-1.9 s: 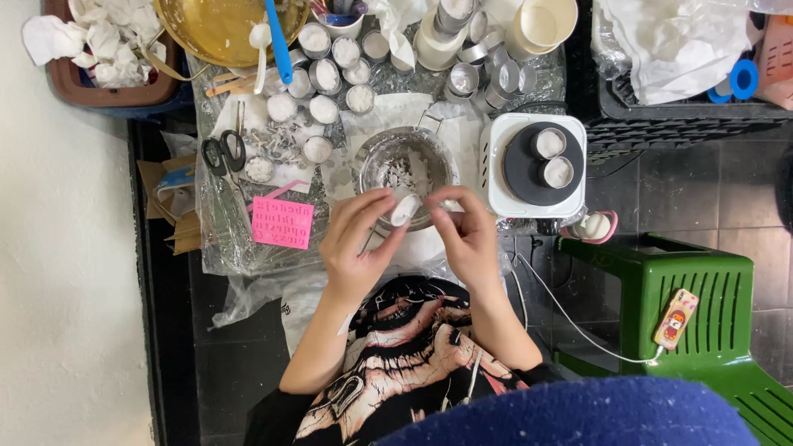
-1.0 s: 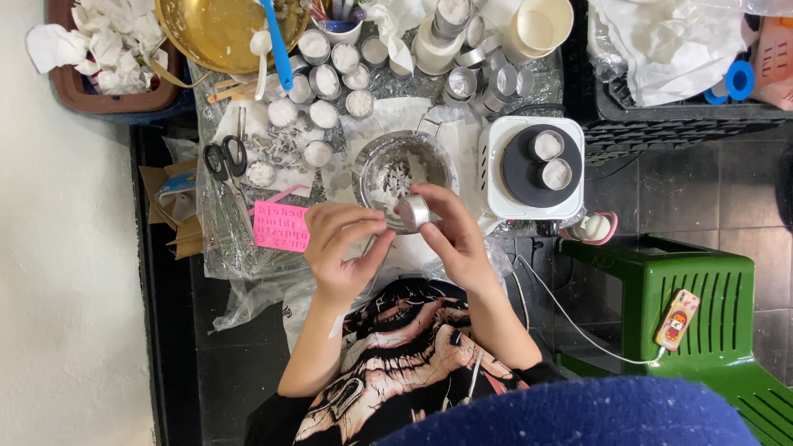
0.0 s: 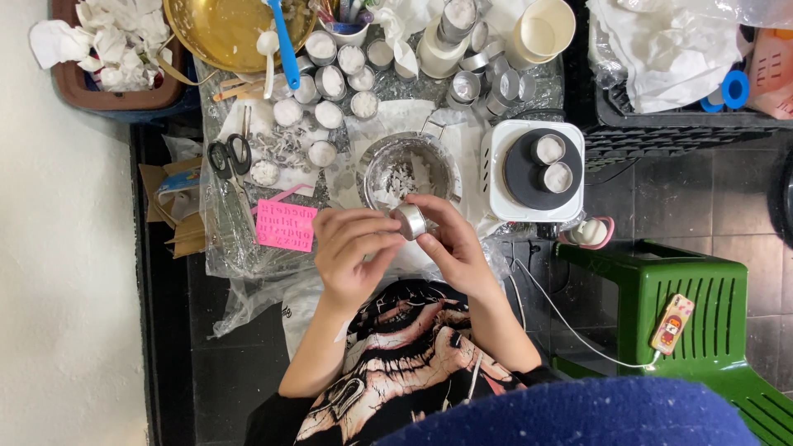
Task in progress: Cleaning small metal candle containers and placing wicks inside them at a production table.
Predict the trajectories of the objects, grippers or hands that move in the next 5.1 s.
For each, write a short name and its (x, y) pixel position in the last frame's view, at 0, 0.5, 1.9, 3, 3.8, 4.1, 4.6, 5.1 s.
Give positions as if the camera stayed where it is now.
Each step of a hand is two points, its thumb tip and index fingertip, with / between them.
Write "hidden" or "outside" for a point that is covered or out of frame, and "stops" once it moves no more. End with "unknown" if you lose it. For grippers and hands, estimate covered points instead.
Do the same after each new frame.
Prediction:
small empty silver candle tin: (409, 222) (450, 106) (467, 86) stops
steel melting pot with wire handle: (408, 177) (408, 177) (391, 195) (392, 202) (399, 202) (406, 205) (410, 201) (414, 200)
left hand: (404, 237)/(393, 238) (410, 216)/(402, 195) (350, 246)/(336, 185) (348, 248)/(340, 195) (360, 247)/(348, 199) (368, 249)/(359, 203) (379, 245)/(367, 202) (383, 244)/(371, 198)
right hand: (420, 237)/(413, 200) (442, 126)/(465, 89) (448, 179)/(445, 176) (460, 185)/(453, 181) (460, 207)/(451, 199) (463, 215)/(453, 206) (463, 227)/(452, 210) (458, 234)/(453, 219)

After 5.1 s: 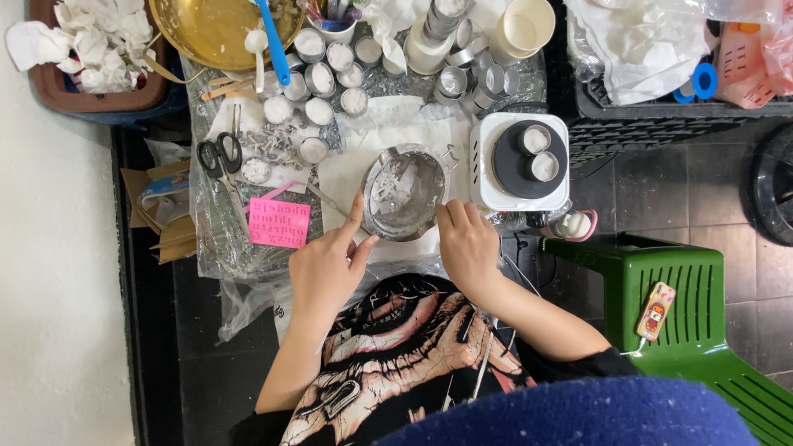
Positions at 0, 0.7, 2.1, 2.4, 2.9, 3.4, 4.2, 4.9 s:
steel melting pot with wire handle: (404, 192) (395, 184) (381, 184) stops
thin metal scraper: (331, 202) (331, 202) hidden hidden hidden hidden hidden (356, 184)
thin metal tool with pink tip: hidden hidden (313, 193) (337, 179) (401, 180) (413, 186) (400, 187) (312, 202)
small candle tin with white wax: (313, 150) (313, 150) (313, 150) (313, 150) (313, 150) (310, 148) (301, 139) (304, 157)
left hand: (374, 238)/(361, 192) (376, 238)/(342, 187) (269, 221)/(267, 210) (292, 201)/(292, 186) (303, 172)/(298, 169) (307, 153)/(309, 140) (315, 133)/(313, 134) (327, 206)/(327, 191)
right hand: (447, 226)/(442, 211) (443, 194)/(446, 194) (309, 183)/(309, 154) (319, 160)/(324, 130) (395, 167)/(407, 141) (414, 168)/(427, 147) (397, 176)/(411, 155) (348, 182)/(363, 161)

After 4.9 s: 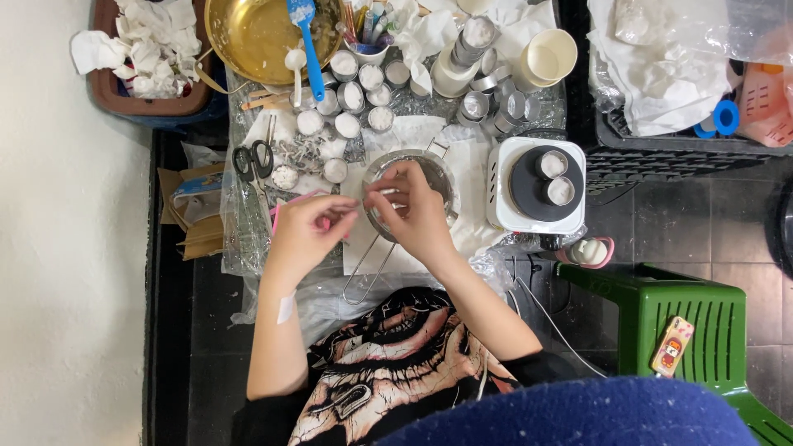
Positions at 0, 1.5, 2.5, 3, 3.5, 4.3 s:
thin metal scraper: (382, 198) (410, 212) (435, 195) (433, 205) (422, 214) (414, 231)
thin metal tool with pink tip: (339, 213) hidden hidden (372, 210) stops
left hand: (354, 217)/(355, 203) (387, 235)/(373, 222) (383, 256)/(372, 249) (392, 254)/(377, 251) (396, 254)/(382, 255) (399, 255)/(388, 254)
right hand: (375, 196)/(390, 177) (439, 227)/(431, 212) (456, 209)/(450, 199) (453, 223)/(445, 206) (439, 227)/(432, 222) (427, 238)/(419, 239)

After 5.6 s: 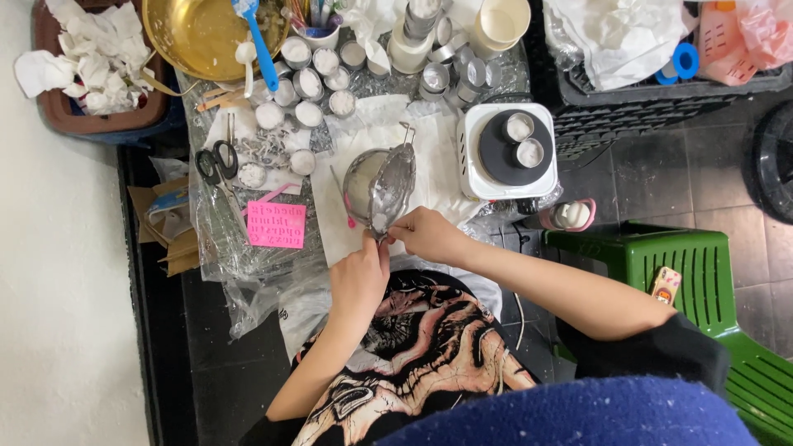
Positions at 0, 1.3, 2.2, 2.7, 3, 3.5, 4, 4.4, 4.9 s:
steel melting pot with wire handle: (379, 187) (370, 188) (361, 182) (369, 186) (366, 185) (379, 199) (381, 198) (376, 193) (384, 194)
thin metal scraper: (384, 232) (383, 211) (393, 206) (398, 193) (390, 192) (391, 191) (361, 176) (351, 176) (362, 175)
left hand: (384, 245)/(371, 240) (375, 244)/(365, 246) (375, 241)/(368, 237) (377, 243)/(367, 236) (376, 243)/(362, 237) (374, 255)/(359, 266) (376, 253)/(361, 259) (373, 248)/(362, 254) (377, 247)/(362, 250)
right hand: (392, 232)/(391, 243) (377, 215)/(400, 218) (393, 209)/(395, 204) (399, 197)/(407, 185) (402, 198)/(403, 188) (403, 195)/(404, 190) (371, 184)/(371, 173) (365, 182)/(361, 174) (376, 180)/(374, 172)

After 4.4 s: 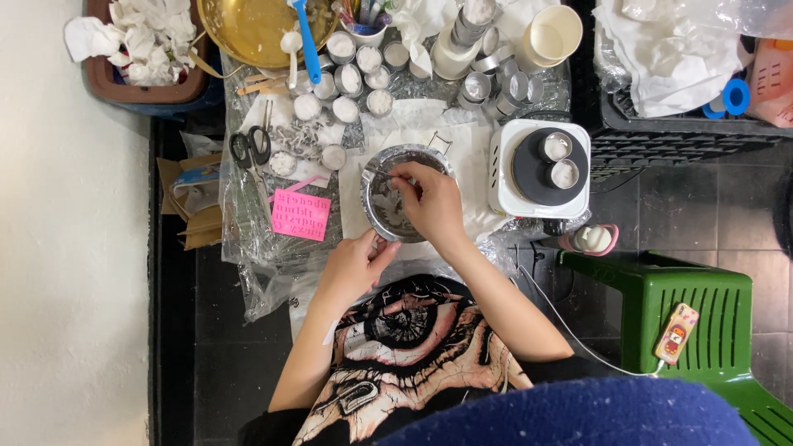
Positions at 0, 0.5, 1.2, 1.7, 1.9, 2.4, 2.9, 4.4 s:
thin metal scraper: (384, 173) (397, 173) (418, 166) (413, 155) (415, 158) (425, 163) (421, 157) (421, 212)
left hand: (397, 247)/(384, 252) (400, 247)/(385, 248) (323, 189)/(350, 164) (437, 253)/(380, 144) (420, 254)/(386, 145) (413, 247)/(391, 141) (407, 256)/(396, 145) (410, 246)/(387, 150)
right hand: (397, 181)/(395, 172) (410, 181)/(409, 172) (438, 164)/(431, 162) (440, 148)/(425, 147) (448, 154)/(431, 152) (453, 166)/(432, 167) (442, 154)/(429, 154) (442, 222)/(434, 219)

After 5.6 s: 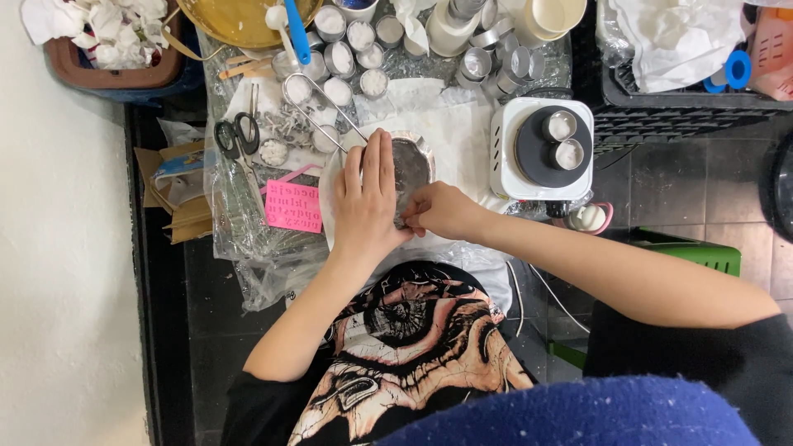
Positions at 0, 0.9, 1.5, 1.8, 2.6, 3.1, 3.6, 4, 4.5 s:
steel melting pot with wire handle: (392, 180) (390, 190) (393, 196) (397, 203) (394, 200) (401, 199) (395, 189) stops
thin metal scraper: (406, 214) (408, 199) (409, 199) (414, 209) (397, 198) (399, 202) (402, 208) (403, 213) (409, 219)
left hand: (415, 236)/(380, 136) (409, 244)/(362, 147) (415, 248)/(363, 157) (412, 251)/(370, 173) (410, 256)/(353, 163) (411, 252)/(367, 157) (416, 239)/(379, 150) (386, 218)/(383, 212) (386, 217)/(382, 211)
right hand: (410, 222)/(412, 225) (411, 200)/(419, 194) (423, 202)/(414, 191) (428, 208)/(426, 197) (409, 206)/(410, 193) (408, 214)/(400, 190) (407, 210)/(406, 202) (405, 219)/(409, 204) (421, 224)/(424, 216)

